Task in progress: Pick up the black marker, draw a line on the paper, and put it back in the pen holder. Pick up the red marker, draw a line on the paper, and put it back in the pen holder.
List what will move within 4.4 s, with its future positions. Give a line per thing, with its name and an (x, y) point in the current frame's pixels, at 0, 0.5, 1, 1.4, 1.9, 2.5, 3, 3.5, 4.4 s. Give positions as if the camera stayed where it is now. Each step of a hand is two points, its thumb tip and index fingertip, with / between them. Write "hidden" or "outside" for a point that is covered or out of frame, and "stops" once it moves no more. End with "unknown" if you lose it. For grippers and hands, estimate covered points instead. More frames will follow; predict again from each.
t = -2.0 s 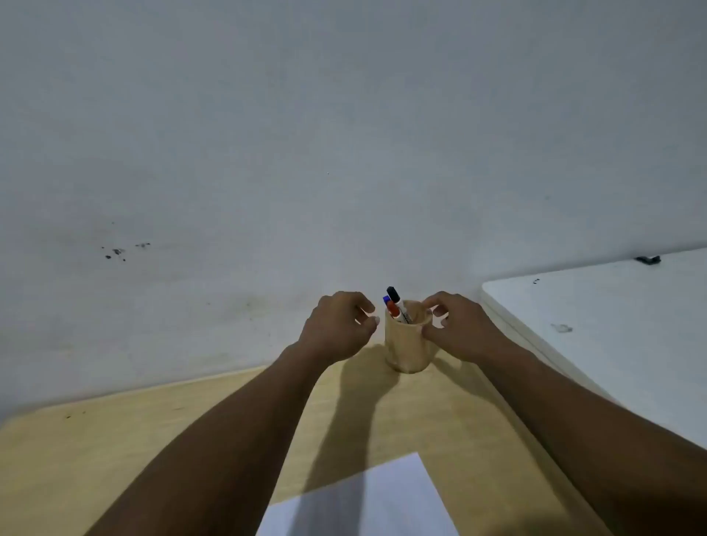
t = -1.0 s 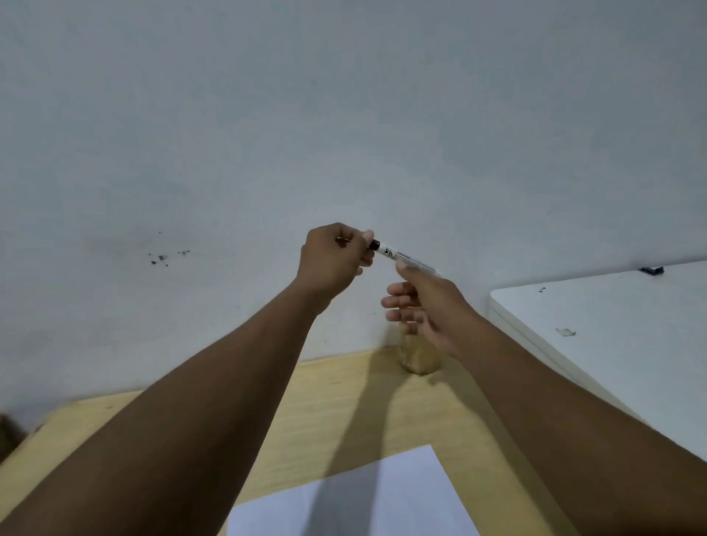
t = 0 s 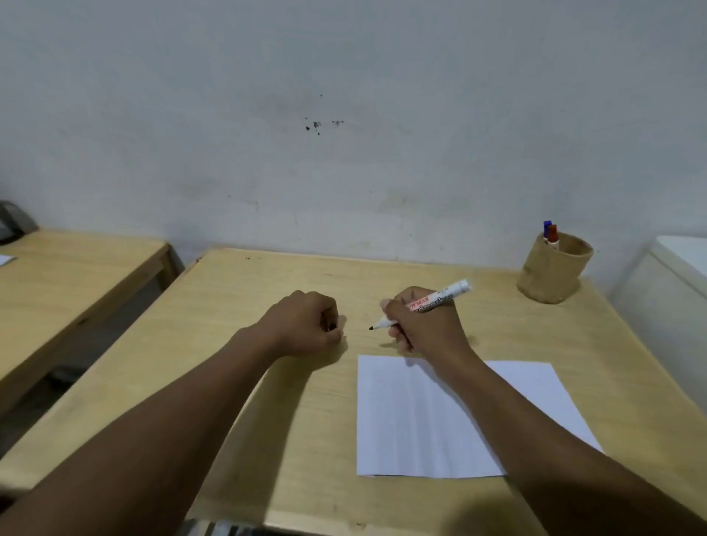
black marker: (423, 304) (410, 339) (411, 332) (458, 287) (508, 241) (526, 227) (566, 219) (558, 241) (558, 241)
red marker: (553, 236) (553, 236) (553, 236) (553, 236) (553, 236) (553, 236) (553, 236) (557, 243) (541, 191)
black marker cap: (360, 271) (332, 333) (333, 334) (373, 293) (427, 239) (481, 220) (523, 229) (558, 238) (558, 238)
red marker cap: (553, 233) (553, 233) (553, 233) (553, 233) (553, 233) (553, 233) (553, 233) (545, 215) (526, 173)
left hand: (337, 330)/(332, 331) (366, 385)/(351, 321) (363, 382)/(351, 322) (351, 291)/(346, 297) (428, 225)/(435, 241) (486, 204)/(488, 223) (583, 187)/(567, 193) (549, 227)/(556, 229) (534, 150)/(513, 166)
right hand: (383, 303)/(394, 312) (359, 343)/(377, 352) (366, 335)/(381, 345) (415, 266)/(420, 279) (474, 233)/(475, 236) (554, 203)/(535, 231) (627, 238)/(623, 249) (599, 264)/(593, 270) (549, 191)/(519, 233)

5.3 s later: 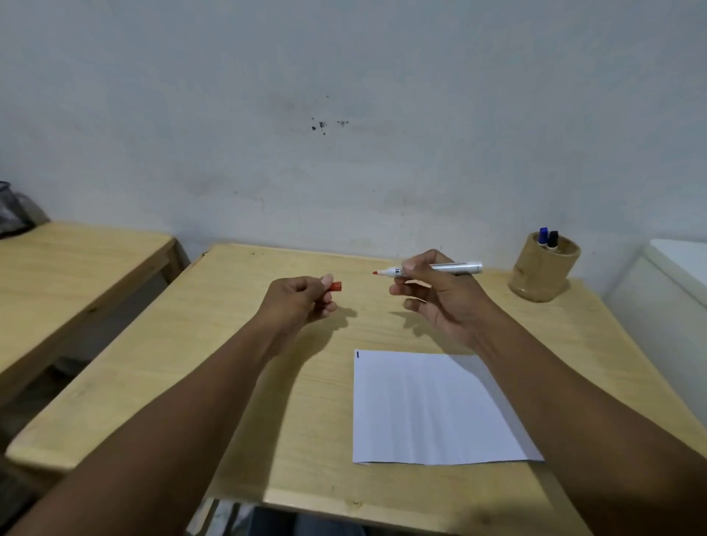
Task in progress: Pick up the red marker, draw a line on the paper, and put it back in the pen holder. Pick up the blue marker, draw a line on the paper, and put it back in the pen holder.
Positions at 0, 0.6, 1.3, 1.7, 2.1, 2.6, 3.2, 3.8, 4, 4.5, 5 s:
red marker: (429, 270) (407, 325) (404, 332) (449, 281) (516, 232) (537, 222) (546, 220) (543, 240) stops
blue marker: (542, 238) (542, 238) (542, 238) (542, 238) (542, 238) (542, 238) (542, 238) (545, 240) (549, 226) (484, 216) (424, 260)
red marker cap: (334, 286) (343, 336) (341, 337) (360, 293) (443, 233) (488, 224) (519, 231) (544, 237) stops
blue marker cap: (542, 234) (542, 234) (542, 234) (542, 234) (542, 234) (542, 234) (542, 234) (546, 237) (548, 212) (449, 200) (383, 260)
left hand: (331, 280)/(330, 297) (351, 358)/(348, 339) (360, 376)/(353, 335) (357, 296)/(355, 298) (443, 232)/(448, 237) (493, 217)/(493, 225) (559, 196)/(549, 196) (550, 226)/(549, 230) (553, 197)/(549, 205) (439, 187)/(442, 196) (376, 253)/(374, 268)
right hand: (402, 267)/(411, 267) (366, 328)/(383, 334) (363, 342)/(379, 346) (410, 268)/(413, 275) (489, 223)/(484, 231) (527, 198)/(512, 224) (599, 226)/(592, 242) (589, 246)/(580, 250) (576, 232)/(564, 244) (478, 197)/(451, 215) (400, 250)/(397, 258)

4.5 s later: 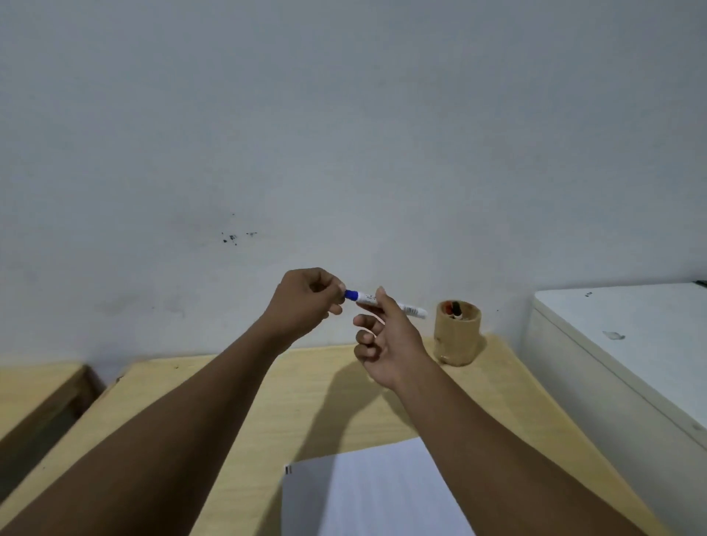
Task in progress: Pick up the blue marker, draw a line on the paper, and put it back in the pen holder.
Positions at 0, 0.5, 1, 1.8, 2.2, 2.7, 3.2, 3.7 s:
blue marker: (384, 304) (339, 354) (347, 396) (330, 430) (346, 409) (413, 300) (459, 284) (459, 282)
blue marker cap: (350, 295) (298, 362) (271, 462) (267, 462) (267, 456) (332, 322) (396, 289) (419, 283)
left hand: (338, 287)/(342, 293) (290, 357)/(291, 372) (264, 453)/(260, 459) (293, 500)/(280, 457) (281, 471)/(274, 462) (331, 322)/(329, 325) (391, 288)/(395, 293) (417, 283)/(418, 288)
right hand: (374, 289)/(356, 308) (314, 348)/(312, 358) (308, 408)/(317, 418) (285, 449)/(306, 451) (307, 403)/(321, 427) (391, 302)/(386, 306) (440, 279)/(434, 288) (437, 274)/(434, 285)

